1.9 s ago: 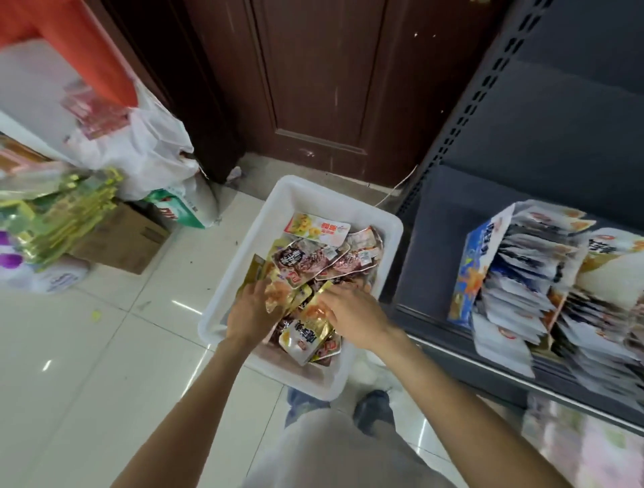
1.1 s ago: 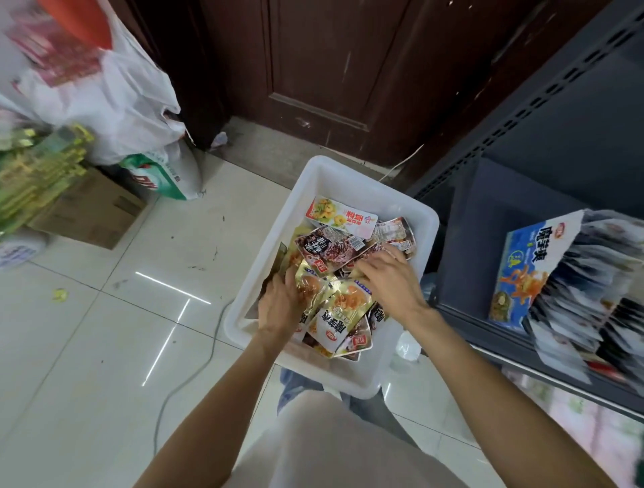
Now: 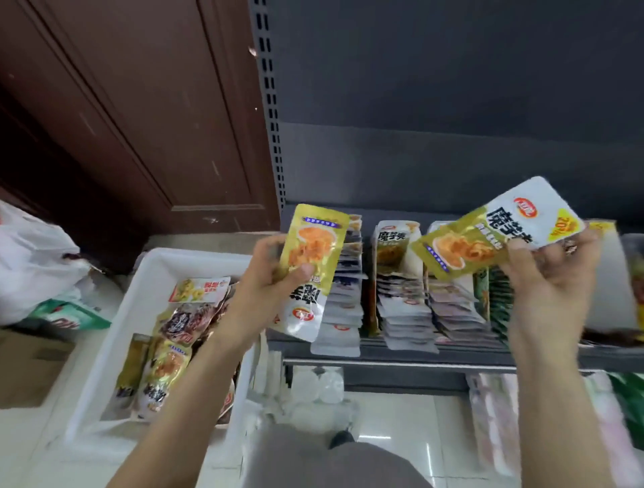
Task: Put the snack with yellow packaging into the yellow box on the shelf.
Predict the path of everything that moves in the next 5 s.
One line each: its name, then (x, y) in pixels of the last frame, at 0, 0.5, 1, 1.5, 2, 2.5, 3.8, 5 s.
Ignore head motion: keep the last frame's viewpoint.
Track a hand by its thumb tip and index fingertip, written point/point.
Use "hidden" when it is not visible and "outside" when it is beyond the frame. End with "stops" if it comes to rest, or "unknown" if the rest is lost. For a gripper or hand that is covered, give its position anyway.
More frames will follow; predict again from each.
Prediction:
yellow konjac snack packet: (310, 272) (374, 208) (411, 244) (402, 260) hidden hidden hidden hidden
yellow konjac snack packet: (498, 228) (418, 252) (405, 273) hidden hidden hidden hidden hidden
yellow konjac snack packet: hidden hidden hidden hidden (140, 385) (157, 361) (126, 331) (423, 256)
yellow konjac snack packet: (163, 377) (163, 377) (163, 377) (163, 377) (163, 377) (180, 388) (206, 324) (538, 223)
left hand: (311, 269)/(298, 241) (357, 230)/(356, 192) (423, 222)/(426, 217) (405, 246)/(410, 244) (318, 241)/(317, 237) (168, 366)/(154, 350) (156, 350)/(157, 308) (388, 252)/(397, 256)
right hand: (512, 241)/(549, 225) (427, 254)/(431, 252) (424, 272)/(418, 268) (419, 268)/(416, 268) (384, 259)/(374, 241) (191, 359)/(182, 358) (218, 310)/(226, 290) (553, 225)/(579, 220)

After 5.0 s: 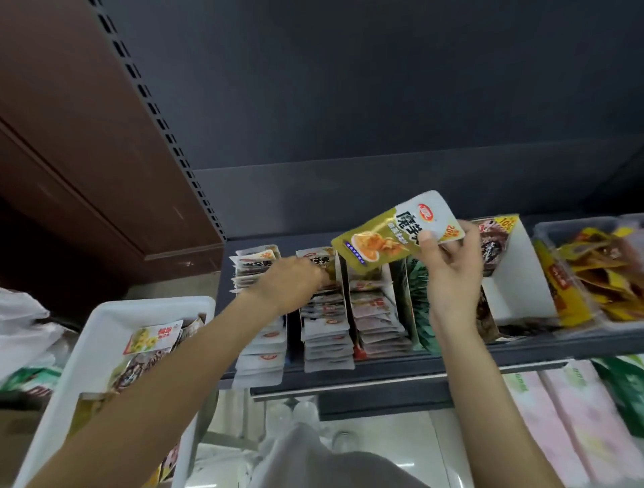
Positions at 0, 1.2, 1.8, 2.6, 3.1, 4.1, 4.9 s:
yellow konjac snack packet: hidden (117, 402) (117, 402) (127, 394) (130, 416) (96, 348) (299, 278)
yellow konjac snack packet: hidden hidden hidden hidden (120, 392) (160, 362) (437, 308)
left hand: (305, 275)/(318, 277) (102, 358)/(104, 355) (131, 412)/(115, 392) (138, 420)/(126, 399) (126, 449)/(99, 409) (80, 355)/(84, 335) (323, 294)/(297, 259)
right hand: (424, 231)/(440, 224) (176, 333)/(165, 329) (147, 379)/(142, 369) (135, 406)/(127, 383) (123, 394)/(120, 377) (159, 347)/(163, 326) (446, 303)/(468, 275)

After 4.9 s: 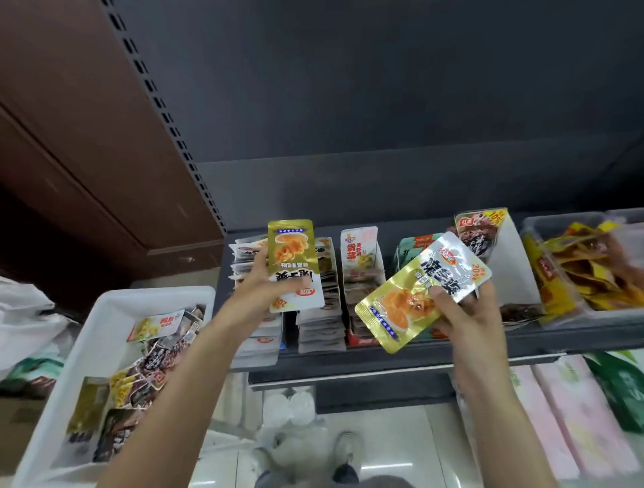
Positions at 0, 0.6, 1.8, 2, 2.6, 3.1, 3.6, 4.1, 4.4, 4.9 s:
yellow konjac snack packet: (294, 265) (304, 225) hidden hidden hidden hidden hidden hidden hidden hidden
yellow konjac snack packet: (423, 292) (397, 253) (309, 247) (309, 247) hidden hidden hidden hidden hidden hidden
yellow konjac snack packet: (87, 415) (87, 415) (87, 415) (87, 415) (87, 415) (87, 415) (90, 389) (126, 392) (103, 393) (125, 311)
yellow konjac snack packet: hidden hidden hidden hidden hidden (188, 372) (128, 340) (159, 357) (164, 353) (167, 317)
left hand: (315, 278)/(293, 247) (290, 212)/(293, 195) (291, 257)/(301, 248) (260, 263)/(268, 248) (115, 404)/(112, 390) (156, 385)/(157, 367) (96, 414)/(85, 388) (115, 413)/(111, 393) (86, 404)/(91, 377) (93, 349)/(103, 316)
right hand: (431, 287)/(452, 261) (404, 248)/(421, 226) (321, 235)/(319, 232) (322, 228)/(316, 221) (142, 390)/(131, 364) (186, 370)/(183, 360) (146, 349)/(141, 342) (161, 364)/(170, 335) (154, 348)/(166, 336) (172, 305)/(163, 305)

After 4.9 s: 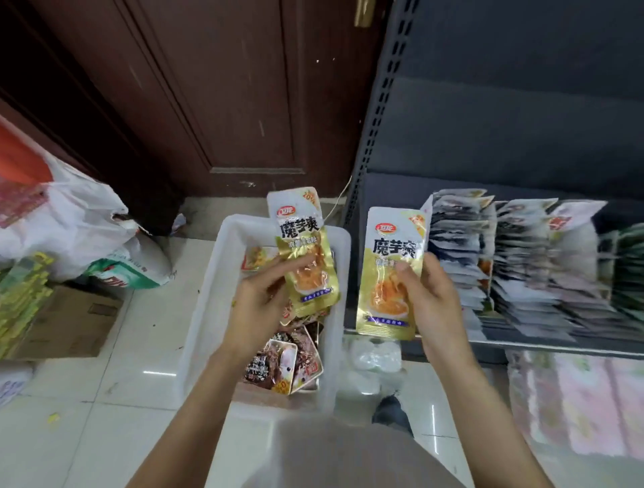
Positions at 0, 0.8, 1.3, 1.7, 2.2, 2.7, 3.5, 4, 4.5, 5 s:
yellow konjac snack packet: (303, 250) (553, 196) (516, 236) hidden hidden hidden hidden hidden hidden hidden
yellow konjac snack packet: (391, 272) outside outside (538, 209) (536, 209) hidden hidden hidden hidden hidden
white and pink snack packet: (260, 259) (260, 259) (260, 259) (260, 259) (260, 259) (260, 259) (277, 288) (274, 299) (404, 294) outside
left hand: (286, 288)/(314, 257) (544, 220)/(615, 144) (527, 236)/(537, 234) (540, 225)/(529, 218) (542, 216)/(534, 211) (234, 323)/(238, 311) (281, 310)/(282, 296) (270, 294)/(277, 275) (384, 304)/(385, 294) (600, 274)/(600, 240)
right hand: (397, 260)/(393, 259) outside outside (554, 207)/(553, 200) (561, 215)/(551, 201) (340, 299)/(327, 294) (304, 313)/(294, 307) (303, 298)/(295, 295) (439, 294)/(449, 270) outside

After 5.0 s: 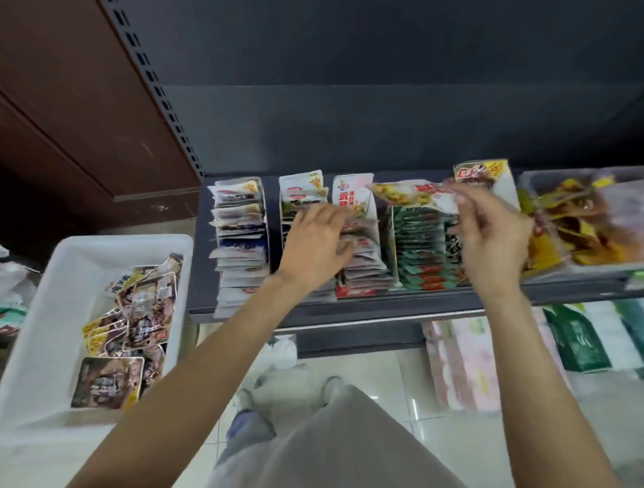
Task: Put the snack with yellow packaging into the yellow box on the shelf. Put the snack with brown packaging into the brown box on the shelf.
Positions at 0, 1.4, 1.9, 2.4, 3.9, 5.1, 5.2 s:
brown vegetarian steak packet: (108, 382) (112, 382) (119, 381) (104, 361) (171, 303) (536, 226) (530, 242)
brown vegetarian steak packet: (146, 300) (146, 300) (143, 283) (137, 304) (284, 336) outside outside
left hand: (352, 237)/(352, 207) (121, 381)/(124, 345) (114, 379)/(121, 346) (86, 363)/(94, 348) (169, 308)/(166, 294) (515, 216)/(516, 215) (505, 236)/(514, 227)
right hand: (466, 196)/(448, 184) (146, 321)/(120, 313) (165, 313)/(114, 311) (159, 326)/(138, 298) (285, 321)/(316, 295) outside outside

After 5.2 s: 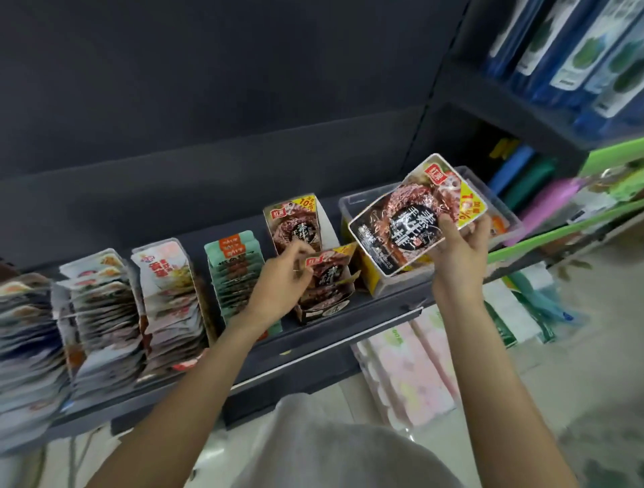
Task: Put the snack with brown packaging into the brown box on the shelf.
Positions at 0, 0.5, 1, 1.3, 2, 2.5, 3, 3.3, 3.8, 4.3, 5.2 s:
brown vegetarian steak packet: (328, 270) (327, 292) (325, 303) (327, 304) hidden hidden hidden hidden hidden hidden hidden
brown vegetarian steak packet: (417, 215) (314, 237) (325, 284) (326, 294) hidden hidden hidden hidden hidden hidden hidden
brown vegetarian steak packet: hidden hidden hidden hidden outside outside outside outside outside outside (326, 251)
brown vegetarian steak packet: hidden hidden hidden hidden outside outside outside outside outside outside (450, 260)
left hand: (311, 268)/(315, 259) (319, 302)/(320, 289) (309, 299)/(310, 285) (272, 295)/(269, 285) outside outside outside outside outside outside (324, 237)/(329, 226)
right hand: (441, 215)/(455, 212) (335, 232)/(336, 218) (345, 266)/(328, 272) (343, 252)/(324, 248) outside outside outside outside outside (16, 444)/(21, 399) (456, 273)/(475, 249)

